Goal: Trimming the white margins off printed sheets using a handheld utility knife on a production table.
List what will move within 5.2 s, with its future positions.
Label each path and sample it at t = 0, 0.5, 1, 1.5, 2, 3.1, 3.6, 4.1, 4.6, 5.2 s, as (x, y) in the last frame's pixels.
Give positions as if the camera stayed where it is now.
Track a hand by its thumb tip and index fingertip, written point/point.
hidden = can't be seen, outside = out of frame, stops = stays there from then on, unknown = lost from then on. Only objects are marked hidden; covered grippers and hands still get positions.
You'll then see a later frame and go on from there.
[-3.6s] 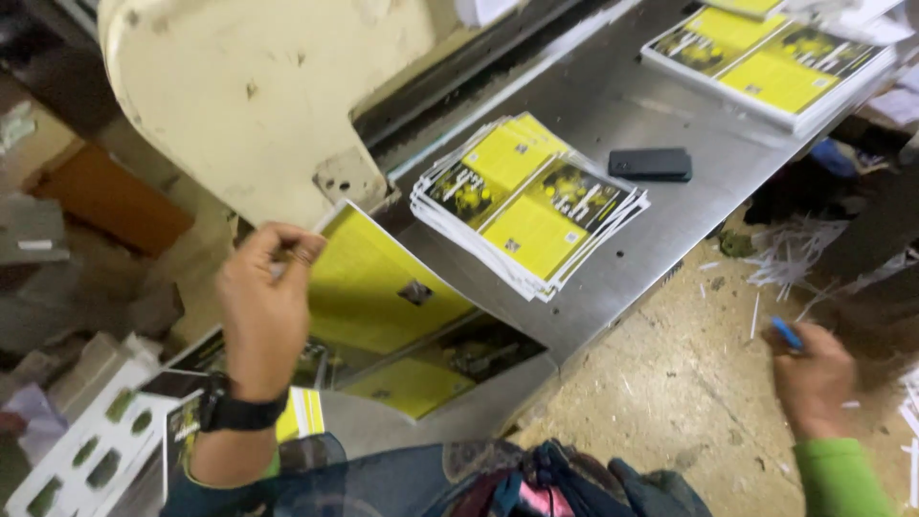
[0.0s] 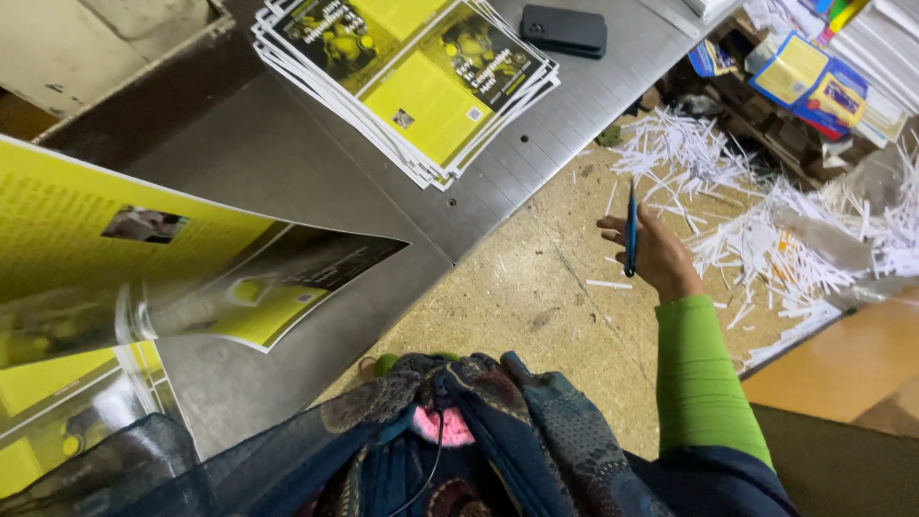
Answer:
blue utility knife: (630, 233) (620, 239) (620, 228) (498, 226) (475, 237) (488, 295) (521, 286) (531, 318) (658, 268) (517, 276)
yellow and black printed sheet: hidden hidden (155, 276) (229, 250) (305, 247) (285, 272) (285, 272) (285, 272) (285, 272) (275, 271)
right hand: (637, 205)/(606, 221) (641, 221)/(600, 215) (578, 257)/(609, 208) (457, 248)/(465, 249) (449, 264)/(459, 259) (482, 285)/(440, 279) (500, 313)/(482, 294) (484, 335)/(487, 329) (643, 276)/(654, 244) (489, 305)/(508, 255)

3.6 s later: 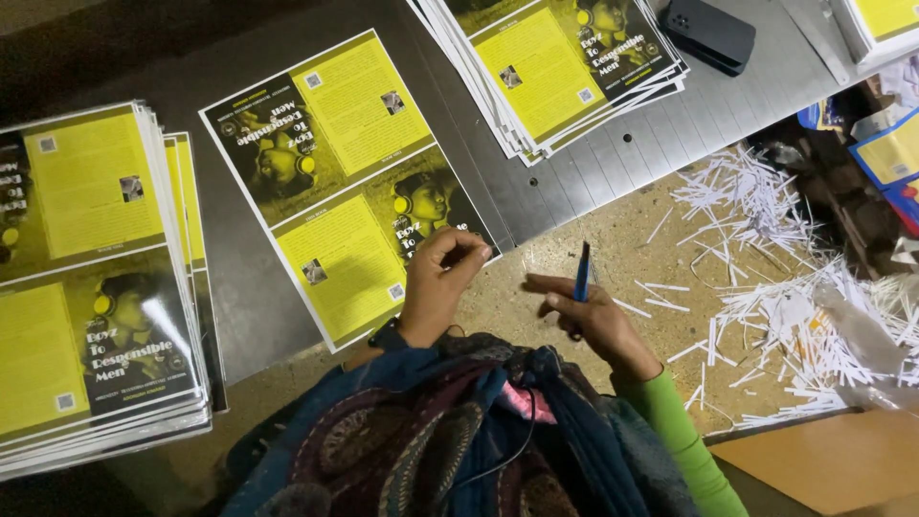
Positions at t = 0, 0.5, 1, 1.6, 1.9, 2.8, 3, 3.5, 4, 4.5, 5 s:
blue utility knife: (582, 280) (582, 316) (717, 306) (575, 268) (500, 275) (544, 268) (553, 246) (571, 216) (617, 223) (642, 217) (646, 199)
yellow and black printed sheet: (349, 187) (349, 187) (349, 187) (334, 182) (344, 192) (443, 125) (457, 101) (470, 75) (526, 101) (547, 107) (545, 97)
left hand: (489, 252)/(487, 250) (527, 314)/(523, 307) (350, 298)/(350, 273) (356, 334)/(356, 316) (359, 347)/(360, 330) (243, 325)/(245, 311) (233, 319)/(228, 310) (228, 299)/(229, 288) (256, 283)/(254, 272) (228, 259)/(227, 253) (191, 264)/(167, 242)
right hand: (551, 300)/(536, 275) (527, 317)/(533, 312) (699, 310)/(721, 281) (536, 287)/(572, 244) (466, 274)/(478, 282) (517, 247)/(526, 252) (525, 228)/(535, 229) (546, 203)/(556, 207) (593, 213)/(597, 224) (615, 211)/(616, 221) (622, 191)/(623, 201)

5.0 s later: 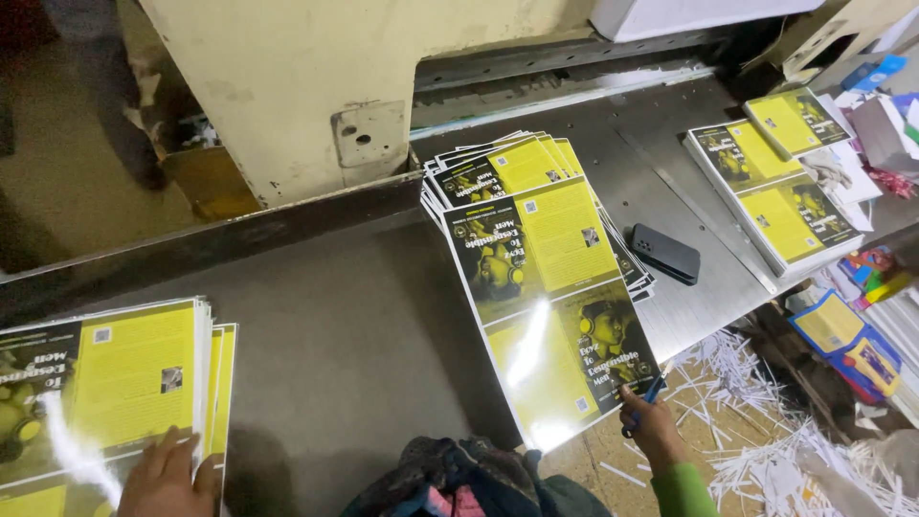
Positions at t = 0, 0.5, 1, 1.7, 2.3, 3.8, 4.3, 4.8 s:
blue utility knife: (648, 398) (669, 297) (580, 310) (418, 334) (496, 306) (386, 285) (343, 255) (343, 254)
yellow and black printed sheet: (553, 303) (566, 224) (541, 199) (528, 198) stops
yellow and black printed sheet: (79, 460) (79, 460) (66, 478) (247, 416) (248, 296) (319, 376) stops
left hand: (214, 459)/(194, 433) (220, 444)/(174, 433) (203, 466)/(182, 447) (315, 478)/(318, 447) (233, 470)/(250, 456) (350, 344)/(326, 269) (340, 317)/(328, 263) (332, 312)/(331, 268)
right hand: (625, 387)/(627, 397) (645, 295)/(648, 305) (621, 255)/(633, 271) (428, 368)/(417, 329) (463, 330)/(471, 326) (392, 301)/(391, 285) (347, 264)/(337, 247) (348, 263)/(338, 248)

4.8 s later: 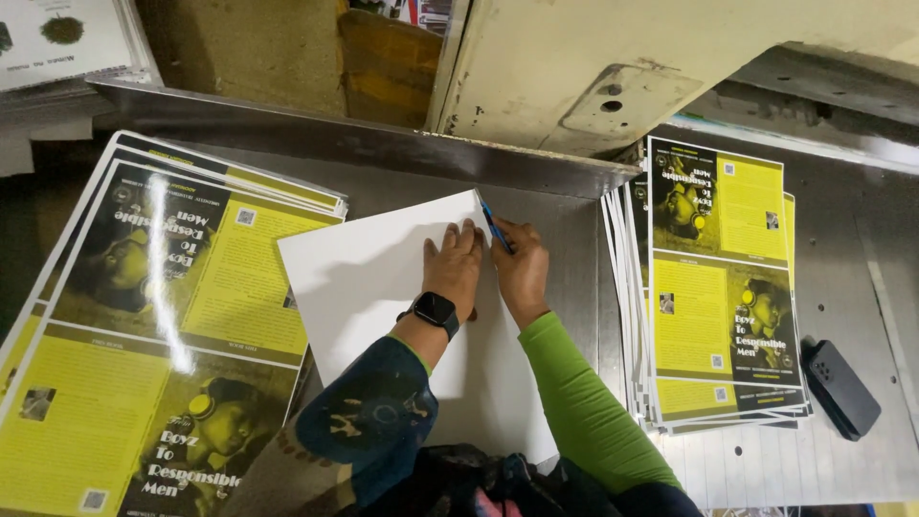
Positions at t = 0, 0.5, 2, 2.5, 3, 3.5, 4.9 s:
blue utility knife: (495, 230) (496, 230) (518, 288) (511, 268) (509, 267) (513, 274) (534, 326)
left hand: (461, 292)/(479, 243) (460, 289)/(478, 238) (458, 292)/(479, 235) (458, 293)/(479, 235) (459, 295)/(480, 236) (460, 296)/(480, 237) (468, 310)/(481, 236)
right hand: (495, 242)/(494, 221) (498, 244)/(492, 224) (523, 306)/(519, 287) (514, 283)/(511, 262) (513, 283)/(507, 262) (520, 293)/(513, 273) (541, 346)/(535, 325)

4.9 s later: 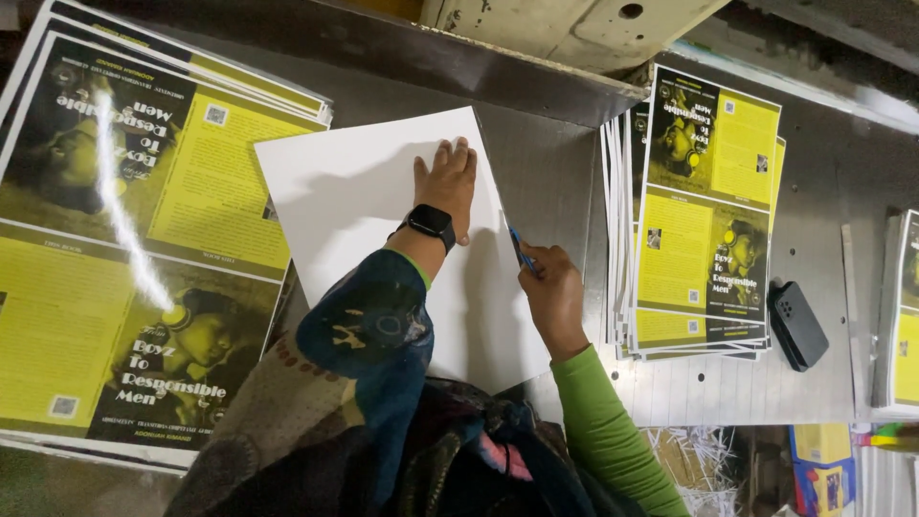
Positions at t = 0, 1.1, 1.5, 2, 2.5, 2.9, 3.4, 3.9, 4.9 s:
blue utility knife: (521, 250) (534, 304) (539, 323) (545, 344) (552, 371) (557, 388) (561, 401) (575, 416) (592, 453)
yellow and black printed sheet: (405, 266) (405, 266) (405, 266) (405, 266) (405, 266) (405, 266) (405, 266) (405, 266) (427, 326)
left hand: (455, 231)/(472, 154) (469, 245)/(471, 152) (482, 259)/(469, 150) (480, 259)/(468, 151) (478, 258)/(468, 152) (478, 258)/(467, 152) (479, 259)/(468, 152) (481, 258)/(467, 156) (430, 416)/(458, 404)
right hand: (527, 270)/(522, 249) (541, 325)/(538, 301) (546, 343)/(543, 318) (551, 366)/(549, 344) (555, 390)/(555, 368) (560, 410)/(560, 390) (570, 429)/(567, 406) (576, 442)/(585, 416) (526, 438)/(548, 430)

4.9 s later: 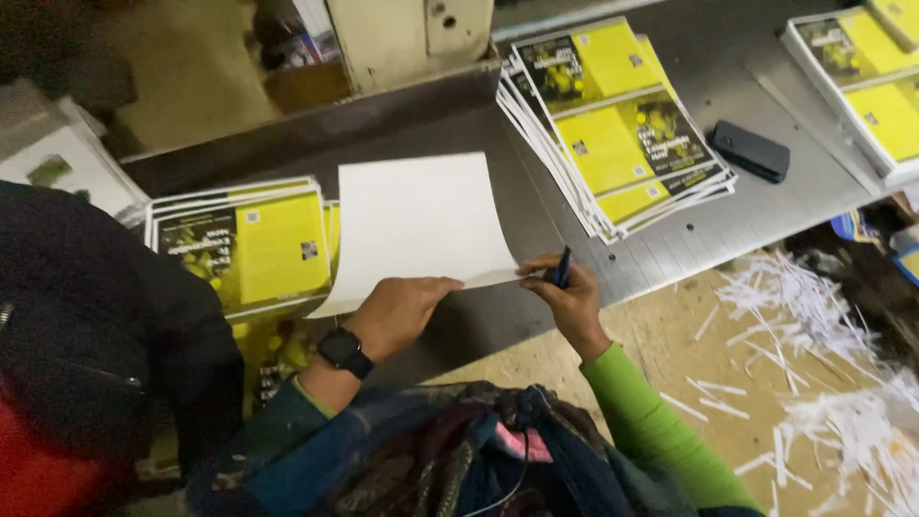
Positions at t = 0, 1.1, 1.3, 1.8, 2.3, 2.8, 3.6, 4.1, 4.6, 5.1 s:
blue utility knife: (561, 269) (660, 281) (664, 289) (753, 322) (753, 284) (739, 240) (760, 315) (727, 273) (725, 301) (727, 290)
yellow and black printed sheet: (416, 251) (473, 269) (474, 263) (436, 260) (464, 249) (483, 290) (432, 287) (457, 294) (435, 298) (459, 295)
left hand: (436, 291)/(457, 285) (515, 219)/(507, 247) (486, 210)/(479, 240) (401, 196)/(404, 206) (484, 175)/(473, 183) (493, 207)/(486, 207) (458, 173)/(444, 180) (463, 193)/(446, 192) (459, 186)/(439, 204) (474, 187)/(456, 207)
right hand: (513, 284)/(524, 269) (611, 288)/(615, 286) (626, 296)/(626, 293) (754, 339)/(745, 320) (715, 309)/(728, 263) (679, 260)/(690, 261) (740, 319)/(744, 299) (678, 290)/(685, 294) (709, 313)/(717, 282) (686, 301)/(690, 301)

